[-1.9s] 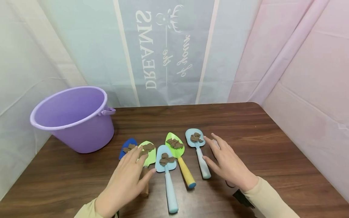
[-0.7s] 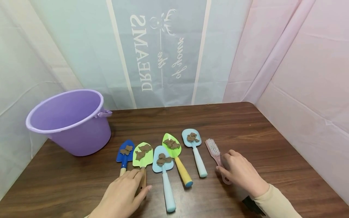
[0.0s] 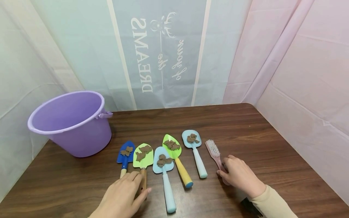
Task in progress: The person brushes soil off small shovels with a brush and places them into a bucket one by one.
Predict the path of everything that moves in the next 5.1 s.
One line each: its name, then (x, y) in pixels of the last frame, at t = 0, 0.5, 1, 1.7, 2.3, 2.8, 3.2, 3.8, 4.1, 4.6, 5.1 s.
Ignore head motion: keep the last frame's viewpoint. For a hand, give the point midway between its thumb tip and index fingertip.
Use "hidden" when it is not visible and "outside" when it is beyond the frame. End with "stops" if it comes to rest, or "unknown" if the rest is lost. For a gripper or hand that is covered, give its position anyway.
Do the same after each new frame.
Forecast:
pink cleaning brush: (216, 157) (217, 157) (218, 157) (223, 155) (218, 151) (213, 146) (211, 146) (208, 146) (208, 146) stops
left hand: (150, 187) (148, 190) (147, 192) (144, 192) (132, 182) (124, 181) (124, 180) (124, 184) (123, 184) (120, 183) (125, 183)
right hand: (226, 174) (227, 175) (229, 174) (233, 170) (231, 167) (227, 161) (226, 159) (223, 158) (223, 158) stops

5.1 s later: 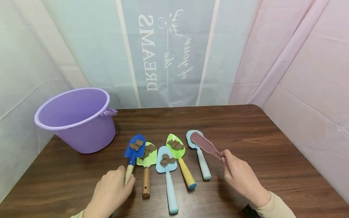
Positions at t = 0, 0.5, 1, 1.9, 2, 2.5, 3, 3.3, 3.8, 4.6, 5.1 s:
pink cleaning brush: (210, 147) (208, 150) (205, 154) (192, 159) (190, 160) (186, 165) (185, 167) (186, 166) (190, 159) (196, 151) (198, 148)
dark blue shovel with pale wooden handle: (133, 159) (143, 161) (151, 162) (163, 165) (164, 165) (168, 170) (169, 171) stops
left hand: (128, 182) (138, 184) (147, 186) (157, 187) (158, 192) (161, 195) (164, 199) (164, 200) (162, 201) stops
right hand: (225, 160) (223, 162) (218, 167) (206, 173) (205, 174) (200, 178) (198, 180) (200, 178) (204, 173) (209, 164) (211, 161)

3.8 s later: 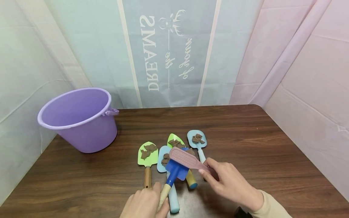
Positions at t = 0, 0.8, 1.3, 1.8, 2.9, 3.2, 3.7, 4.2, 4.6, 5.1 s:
pink cleaning brush: (193, 162) (198, 153) (200, 150) (192, 162) (184, 174) (186, 171) (191, 164) (195, 156) (197, 153) (200, 148)
right hand: (206, 176) (211, 167) (213, 163) (205, 176) (199, 188) (200, 185) (203, 176) (207, 170) (209, 166) (212, 162)

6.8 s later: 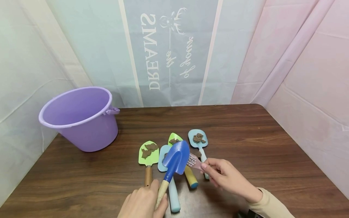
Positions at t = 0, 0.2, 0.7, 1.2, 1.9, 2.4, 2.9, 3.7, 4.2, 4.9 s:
pink cleaning brush: (195, 163) (199, 158) (201, 154) (197, 162) (188, 173) (192, 166) (200, 155) (203, 153) (204, 154) (204, 157)
dark blue shovel with pale wooden handle: (171, 171) (171, 171) (171, 172) (170, 171) (170, 170) (171, 171) (172, 172) (169, 172) (157, 166) (134, 153)
left hand: (165, 199) (165, 200) (165, 201) (164, 199) (164, 198) (164, 200) (165, 202) (162, 200) (150, 194) (130, 178)
right hand: (207, 173) (209, 168) (211, 164) (209, 172) (200, 183) (203, 176) (209, 166) (215, 164) stops

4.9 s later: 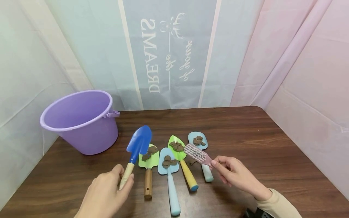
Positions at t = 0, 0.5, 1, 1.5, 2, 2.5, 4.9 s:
dark blue shovel with pale wooden handle: (134, 156) (122, 145) (103, 132) (89, 120) (81, 108) (83, 108) hidden
left hand: (129, 180) (119, 167) (99, 155) (83, 143) (71, 126) (72, 121) unknown

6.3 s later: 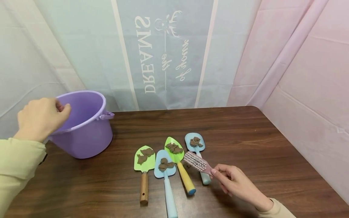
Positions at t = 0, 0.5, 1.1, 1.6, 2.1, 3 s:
left hand: (63, 111) (82, 119) (111, 149) (128, 167) (144, 181) (143, 188)

